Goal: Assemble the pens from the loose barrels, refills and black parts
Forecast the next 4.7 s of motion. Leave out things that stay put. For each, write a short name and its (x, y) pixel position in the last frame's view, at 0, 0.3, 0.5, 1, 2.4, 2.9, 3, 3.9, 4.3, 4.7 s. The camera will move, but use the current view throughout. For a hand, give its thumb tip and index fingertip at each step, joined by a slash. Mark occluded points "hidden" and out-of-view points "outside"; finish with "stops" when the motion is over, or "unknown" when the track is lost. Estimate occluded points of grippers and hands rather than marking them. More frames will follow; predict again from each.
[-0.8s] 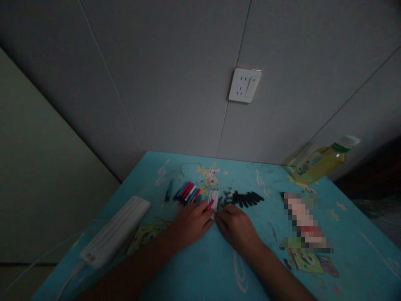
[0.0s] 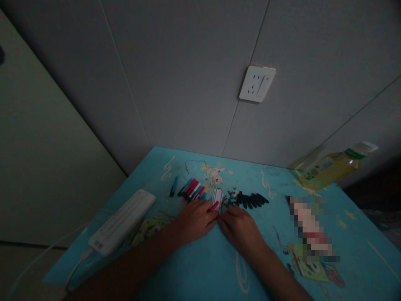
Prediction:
left hand: (215, 220)/(215, 218) (215, 218)/(216, 216) (214, 218)/(214, 216) (215, 217)/(214, 216) (214, 217)/(217, 214) (213, 217)/(217, 213) (213, 218)/(217, 214) (214, 217)/(217, 214) (214, 217)/(217, 214) (208, 211)/(219, 206)
right hand: (221, 220)/(221, 222) (221, 220)/(220, 217) (221, 220)/(218, 215) (220, 221)/(217, 215) (222, 215)/(224, 218) (227, 214)/(227, 217) (227, 213)/(227, 216) (233, 217)/(233, 221) (235, 218)/(235, 221) (233, 214)/(233, 218)

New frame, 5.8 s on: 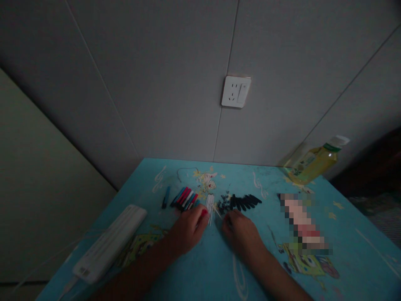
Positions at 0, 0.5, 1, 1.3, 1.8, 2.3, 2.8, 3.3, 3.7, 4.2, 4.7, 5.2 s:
red pen barrel: (204, 213) (202, 212) (199, 205) (204, 209) (206, 212) hidden hidden hidden (208, 223) stops
white pen refill: (218, 213) (215, 210) (216, 207) (214, 206) (216, 202) (219, 200) (225, 208) (216, 216) (213, 222) (214, 223) (214, 222) hidden
left hand: (208, 216)/(208, 218) (208, 211)/(207, 215) (202, 206)/(205, 209) (206, 212)/(212, 205) (209, 216)/(213, 214) (213, 223)/(212, 228) (212, 221)/(218, 216) (208, 217)/(208, 213) (208, 225)/(203, 225) (210, 226)/(206, 226) stops
right hand: (227, 220)/(226, 223) (218, 218)/(218, 218) (220, 211)/(220, 213) (220, 211)/(221, 215) (222, 208)/(222, 209) (221, 210)/(216, 206) (220, 213)/(220, 212) (218, 216)/(216, 217) (214, 222)/(212, 228) (215, 222)/(213, 227) stops

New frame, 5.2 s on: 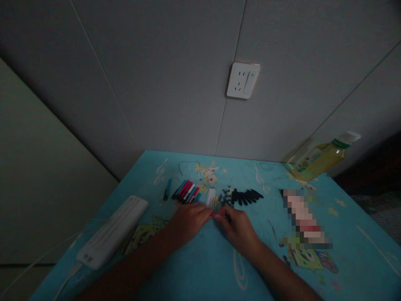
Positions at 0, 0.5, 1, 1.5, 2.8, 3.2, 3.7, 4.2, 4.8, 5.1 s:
left hand: (210, 218)/(209, 218) (210, 216)/(209, 216) (211, 215)/(209, 216) (205, 208)/(209, 206) (205, 207)/(204, 209) (207, 209)/(206, 210) (210, 213)/(210, 212) (207, 213)/(207, 214) (207, 209)/(210, 206) (206, 209)/(208, 209)
right hand: (217, 216)/(217, 221) (218, 214)/(217, 218) (218, 214)/(217, 217) (229, 204)/(225, 202) (229, 206)/(225, 203) (230, 205)/(226, 203) (222, 212)/(220, 200) (227, 207)/(224, 200) (242, 201)/(237, 197) (240, 202)/(235, 194)

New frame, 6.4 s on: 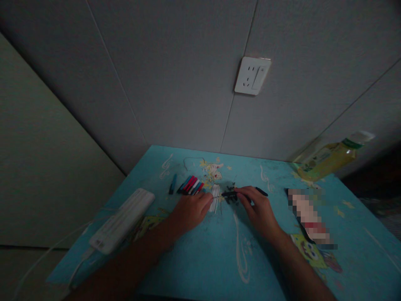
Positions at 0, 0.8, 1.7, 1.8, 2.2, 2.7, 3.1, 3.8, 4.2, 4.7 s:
black pen grip section: (229, 194) (222, 201) (221, 203) (222, 203) (222, 207) (223, 206) (223, 207) (217, 198) stops
left hand: (209, 202)/(210, 202) (213, 206)/(211, 207) (214, 207)/(217, 204) (214, 206)/(216, 203) (215, 210)/(217, 207) (215, 209)/(216, 208) (214, 209)/(218, 207) (211, 203)/(213, 199) (211, 204)/(213, 201) (213, 205)/(214, 203)
right hand: (241, 196)/(233, 192) (234, 202)/(226, 198) (230, 204)/(227, 209) (229, 205)/(226, 206) (227, 207)/(228, 214) (226, 210)/(225, 206) (226, 211)/(225, 209) (238, 198)/(237, 195) (237, 202)/(234, 203) (234, 201)/(232, 200)

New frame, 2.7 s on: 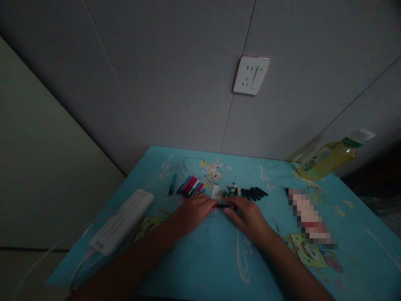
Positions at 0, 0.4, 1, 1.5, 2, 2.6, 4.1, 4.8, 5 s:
red pen barrel: (214, 206) (214, 206) (210, 199) (210, 200) (211, 201) hidden (207, 193) (208, 201) (210, 203)
black pen grip section: (223, 206) (223, 207) (218, 198) (217, 199) (219, 200) (222, 202) (223, 201) (209, 220) (210, 223)
small black pen tip: hidden hidden hidden (231, 200) (229, 199) (229, 202) hidden (209, 231) (210, 233)
left hand: (215, 209)/(216, 208) (215, 209)/(218, 207) (211, 203)/(213, 199) (211, 204)/(213, 201) (213, 205)/(214, 203) (213, 206)/(220, 200) (209, 198)/(217, 191) (212, 195)/(207, 178) (214, 199)/(209, 180)
right hand: (226, 210)/(225, 206) (226, 211)/(225, 209) (239, 198)/(237, 195) (237, 202)/(235, 203) (234, 201)/(232, 200) (231, 203)/(229, 206) (231, 200)/(228, 218) (213, 228)/(217, 236) (219, 219)/(221, 229)

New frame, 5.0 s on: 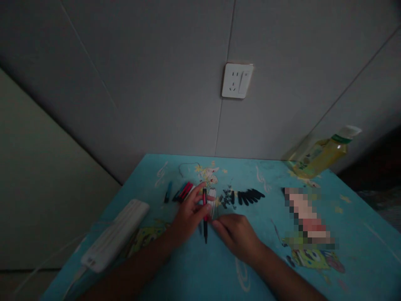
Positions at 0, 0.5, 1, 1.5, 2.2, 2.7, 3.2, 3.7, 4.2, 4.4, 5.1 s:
red pen barrel: (205, 209) (207, 213) (211, 208) (219, 209) (220, 215) (218, 210) (253, 201) (262, 198) (224, 210) (222, 199) (240, 162)
black pen grip section: (206, 230) (206, 235) (217, 200) hidden hidden hidden (248, 225) (248, 225) (223, 232) (220, 218) hidden
small black pen tip: (206, 241) (206, 248) hidden hidden hidden hidden (246, 234) (243, 233) (222, 242) hidden hidden
left hand: (209, 205)/(203, 185) (212, 211)/(209, 192) (215, 215)/(214, 200) (210, 213)/(210, 219) (214, 218)/(211, 226) (212, 218)/(214, 231) (206, 220)/(211, 219) (216, 226)/(219, 235) (223, 228)/(220, 229) (220, 220)/(221, 220) (218, 227)/(222, 232)
right hand: (214, 225)/(217, 235) (216, 222)/(217, 232) (223, 212)/(219, 205) (228, 208)/(225, 204) (228, 212)/(226, 210) (230, 207)/(219, 207) (259, 188)/(250, 195) (266, 186)/(261, 202) (230, 200)/(221, 194) (223, 204)/(218, 197) (244, 161)/(240, 162)

